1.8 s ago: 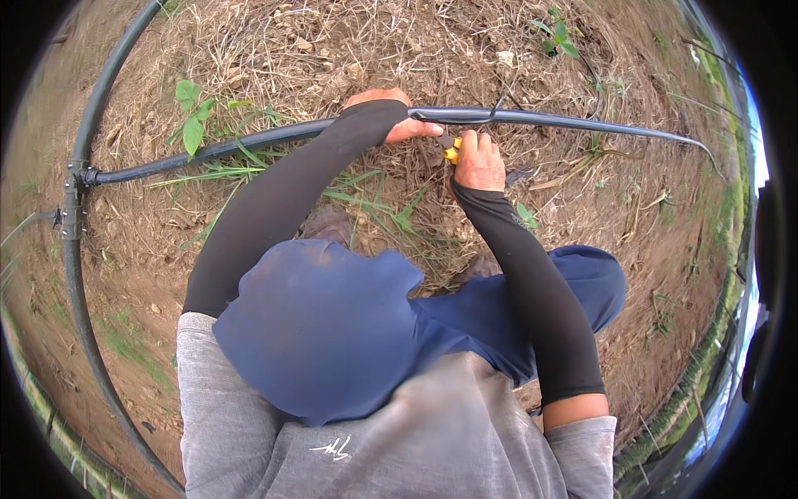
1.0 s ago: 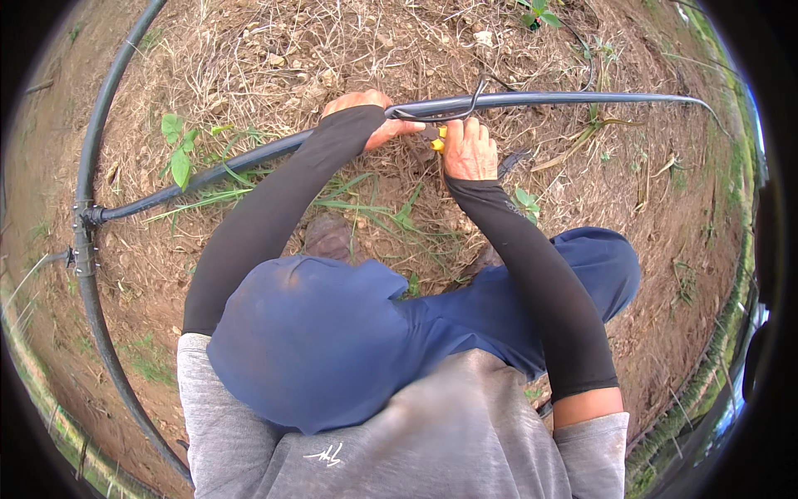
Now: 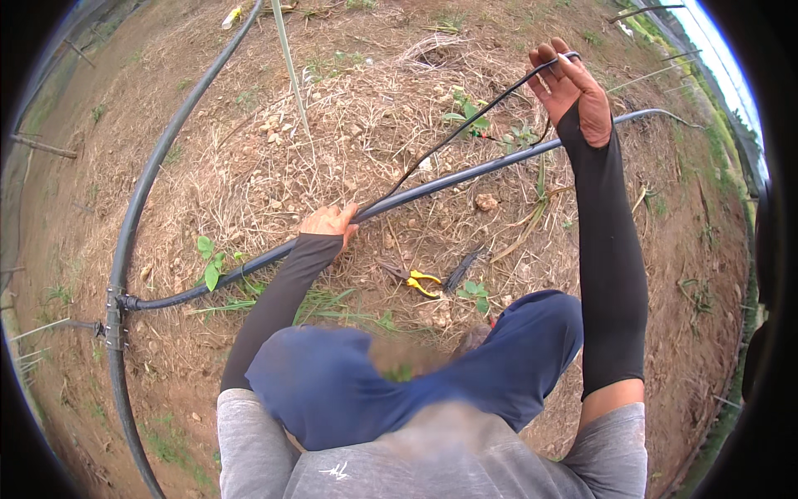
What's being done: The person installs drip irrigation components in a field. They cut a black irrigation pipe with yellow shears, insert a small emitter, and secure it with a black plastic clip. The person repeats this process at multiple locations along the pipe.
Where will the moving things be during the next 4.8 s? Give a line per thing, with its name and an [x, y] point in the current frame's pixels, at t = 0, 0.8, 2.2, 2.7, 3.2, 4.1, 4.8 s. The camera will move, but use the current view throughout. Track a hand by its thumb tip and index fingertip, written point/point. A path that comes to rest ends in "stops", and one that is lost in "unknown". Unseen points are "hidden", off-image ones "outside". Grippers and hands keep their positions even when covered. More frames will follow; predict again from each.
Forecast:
micro-sprinkler with thin black tube: [549, 65] outside outside outside outside outside outside
left hand: [353, 230]/[356, 208] [364, 173]/[361, 111] unknown

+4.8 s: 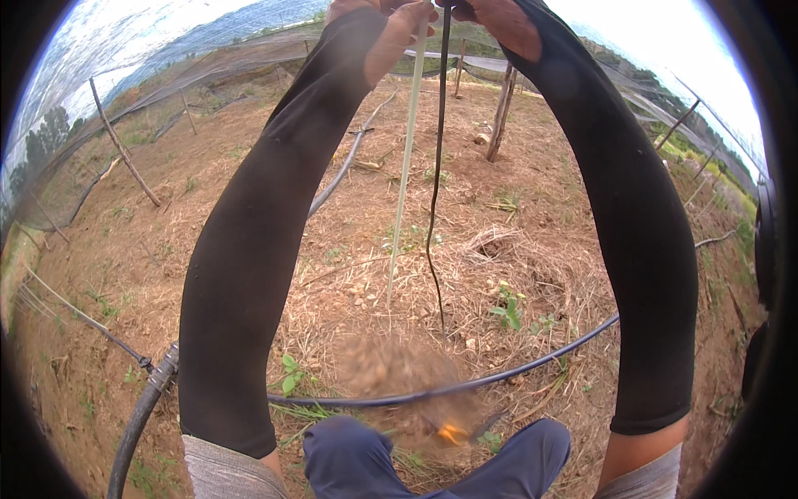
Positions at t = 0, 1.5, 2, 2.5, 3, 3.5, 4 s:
micro-sprinkler with thin black tube: [439, 150] hidden [434, 331] stops
single thin black tie: hidden hidden hidden hidden hidden [525, 383] [489, 158]
right hand: outside [502, 407]/[501, 404] [487, 397]/[489, 398] [488, 400]/[491, 401] [489, 398]/[491, 399] [533, 378]/[532, 377] [517, 164]/[520, 159]

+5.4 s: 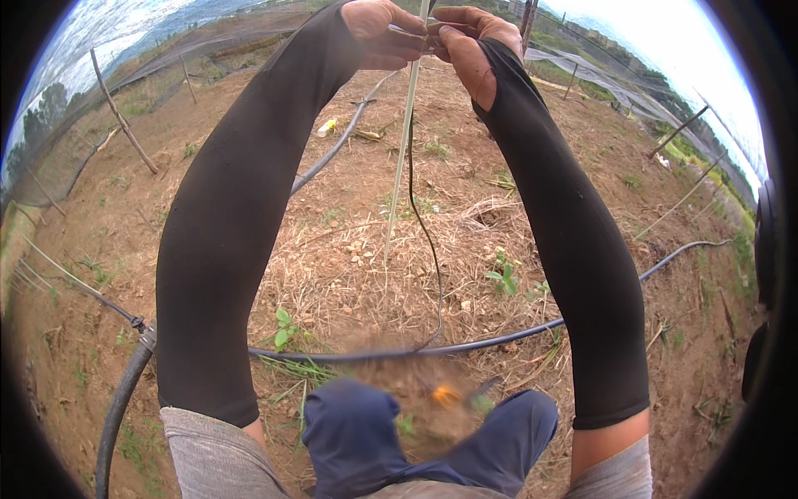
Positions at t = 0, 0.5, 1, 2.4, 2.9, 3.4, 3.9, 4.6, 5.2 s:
micro-sprinkler with thin black tube: [410, 143] [413, 148] [416, 147] [413, 156] [421, 147] [415, 148] [414, 146] [426, 146] [437, 150]
single thin black tie: [416, 35] [421, 35] [412, 26] [407, 45] [425, 39] [416, 18] [421, 21] [428, 26] [423, 22]
left hand: [426, 27]/[428, 39] [428, 23]/[437, 41] [424, 33]/[413, 24] [409, 12]/[404, 6] [432, 39]/[430, 25] outside/[409, 8] [404, 10]/[415, 18] [415, 18]/[420, 19] [415, 18]/[425, 19]
right hand: [447, 29]/[434, 22] [432, 43]/[434, 35] [442, 17]/[437, 23] [393, 48]/[397, 52] [434, 13]/[435, 11] [432, 15]/[430, 21] [430, 12]/[431, 15] [441, 5]/[444, 3] [436, 14]/[436, 21]

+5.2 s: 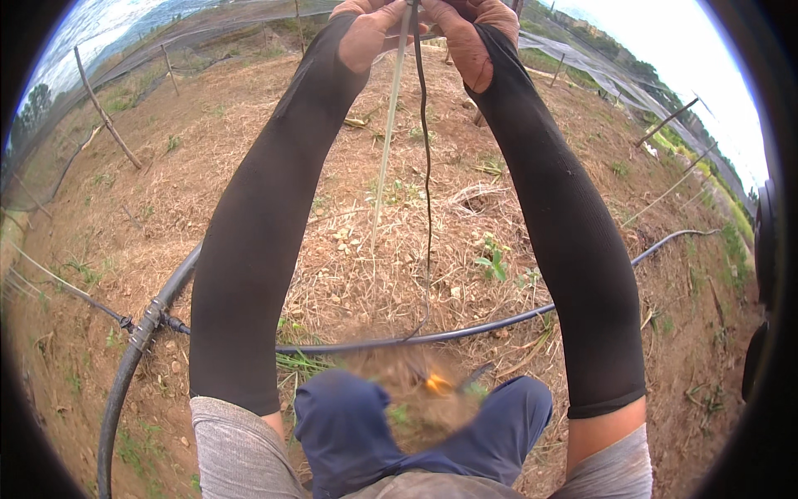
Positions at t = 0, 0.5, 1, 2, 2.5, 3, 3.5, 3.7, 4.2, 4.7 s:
micro-sprinkler with thin black tube: [425, 135] [416, 133] [406, 135] [415, 135] [422, 134] [415, 135] [416, 136] [422, 132] [425, 164] hidden
right hand: outside/[428, 3] [430, 8]/[433, 4] [416, 2]/[415, 18] outside/[428, 13] [435, 10]/[441, 5] [423, 2]/[429, 9] [435, 9]/[437, 3] [434, 3]/[438, 2] outside [500, 302]/[495, 298]

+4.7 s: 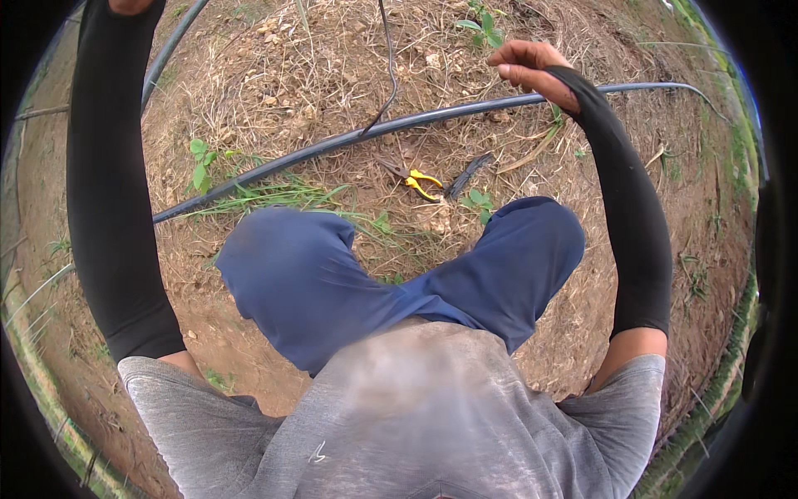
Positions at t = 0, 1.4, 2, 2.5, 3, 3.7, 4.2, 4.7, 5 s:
yellow-handled pliers: [414, 181] [409, 186] [502, 129] [432, 116] [444, 260] hidden hidden hidden hidden
bundle of black ties: [466, 176] [569, 159] [527, 97] [546, 162] [517, 267] [721, 410] [745, 337] [735, 287] [729, 268]
right hand: [503, 70]/[495, 66] [571, 159]/[562, 144] [545, 124]/[522, 100] [539, 169]/[534, 148] [532, 305]/[528, 268] [716, 426]/[711, 418] [748, 346]/[739, 330] [739, 296]/[733, 291] [731, 278]/[727, 273]

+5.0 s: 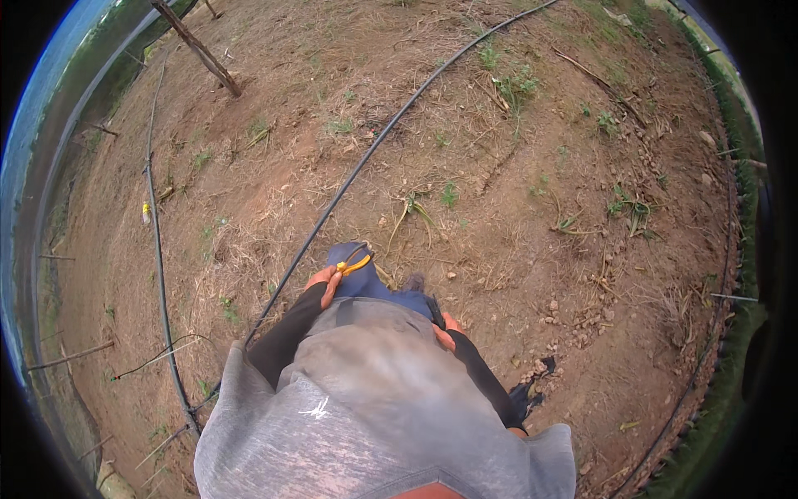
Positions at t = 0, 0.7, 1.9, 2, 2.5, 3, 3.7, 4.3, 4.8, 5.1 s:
yellow-handled pliers: [347, 266] [362, 188] [371, 152] [376, 162] [378, 197] [376, 162] [389, 145] [366, 137] [373, 119] [365, 121]
bundle of black ties: [435, 312] hidden [447, 113] [446, 101] [433, 140] [433, 115] [432, 132] [422, 120] hidden hidden
left hand: [340, 275]/[339, 279] [356, 194]/[357, 199] [373, 151]/[380, 161] [375, 165]/[383, 174] [366, 201]/[377, 207] [366, 159]/[370, 170] [384, 147]/[386, 149] [365, 137]/[366, 142] [370, 125]/[367, 124] [357, 120]/[355, 119]
right hand: [433, 325]/[439, 316] [449, 205]/[451, 198] [457, 118]/[450, 121] [455, 108]/[448, 111] [431, 139]/[430, 139] [433, 119]/[433, 116] [434, 136]/[433, 131] [427, 116]/[421, 109] [378, 120]/[369, 125] [370, 126]/[363, 129]

